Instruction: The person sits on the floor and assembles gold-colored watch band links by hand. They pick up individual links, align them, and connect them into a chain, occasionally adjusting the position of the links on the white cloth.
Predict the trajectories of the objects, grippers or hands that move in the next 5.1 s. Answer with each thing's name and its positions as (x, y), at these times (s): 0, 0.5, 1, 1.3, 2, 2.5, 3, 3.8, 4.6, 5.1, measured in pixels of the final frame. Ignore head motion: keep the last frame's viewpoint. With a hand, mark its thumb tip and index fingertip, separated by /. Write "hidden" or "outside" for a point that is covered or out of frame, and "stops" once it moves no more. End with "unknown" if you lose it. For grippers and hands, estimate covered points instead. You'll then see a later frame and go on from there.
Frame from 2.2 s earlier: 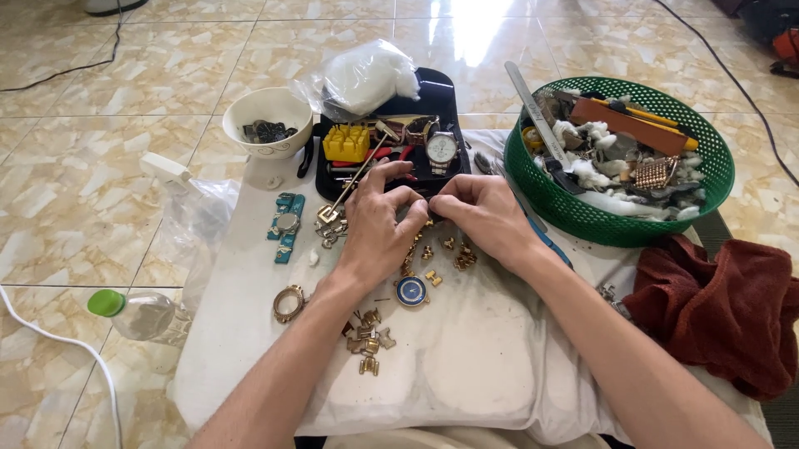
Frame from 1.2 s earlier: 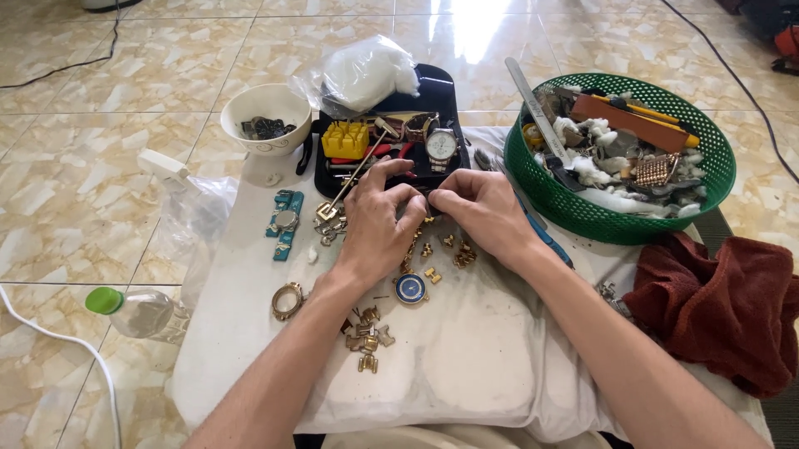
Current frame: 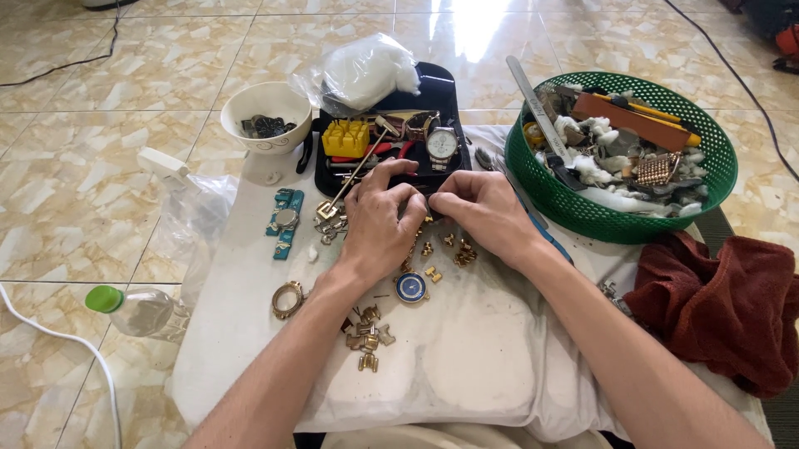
right hand: (436, 205)/(432, 208) (438, 198)/(435, 203) (437, 201)/(435, 202) (438, 204)/(436, 205) (439, 206)/(435, 206) (445, 194)/(439, 194) stops

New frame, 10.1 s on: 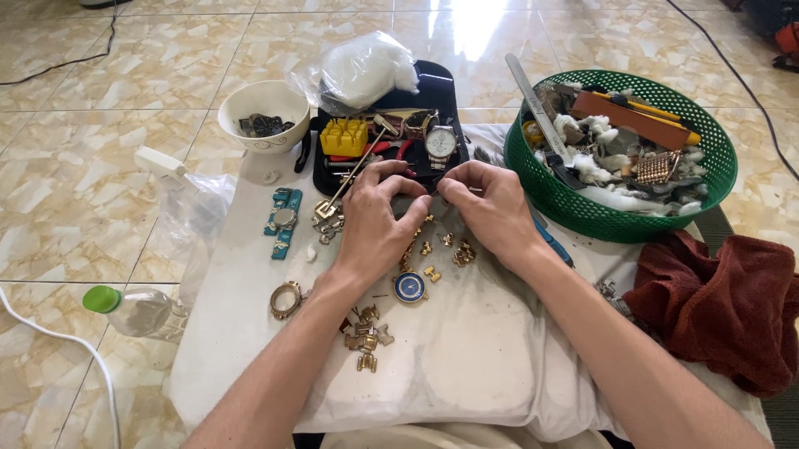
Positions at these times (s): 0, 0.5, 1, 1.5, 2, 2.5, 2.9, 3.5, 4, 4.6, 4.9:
left hand: (426, 200)/(424, 198) (420, 196)/(421, 196) (414, 191)/(417, 196) (418, 194)/(421, 195) (405, 190)/(405, 190) (400, 189)/(399, 186) (397, 186)/(397, 179) (422, 185)/(412, 199) (432, 221)/(426, 212) (433, 240)/(437, 233) (432, 228)/(430, 226)
right hand: (446, 188)/(439, 184) (451, 182)/(443, 179) (449, 184)/(441, 181) (435, 197)/(429, 193) (449, 184)/(443, 182) (447, 188)/(439, 187) (446, 189)/(438, 187) (456, 177)/(451, 177) (459, 174)/(453, 174) (454, 177)/(449, 176) (452, 176)/(447, 175)

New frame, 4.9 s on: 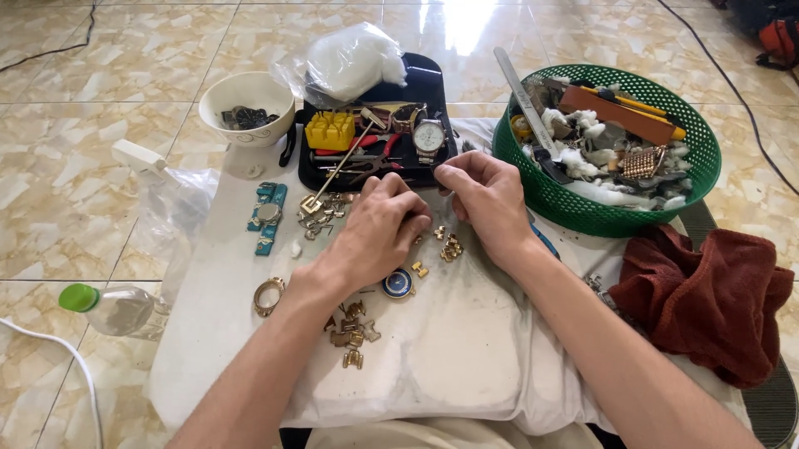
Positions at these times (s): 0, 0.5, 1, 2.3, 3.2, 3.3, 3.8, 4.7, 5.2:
left hand: (424, 223)/(422, 222) (414, 189)/(412, 196) (420, 203)/(420, 200) stops
right hand: (444, 171)/(439, 170) (429, 187)/(425, 184) (436, 184)/(428, 183) (434, 192)/(428, 179) (432, 195)/(425, 184) (433, 198)/(425, 186) (437, 197)/(428, 186) (432, 194)/(426, 181) (429, 196)/(420, 184)

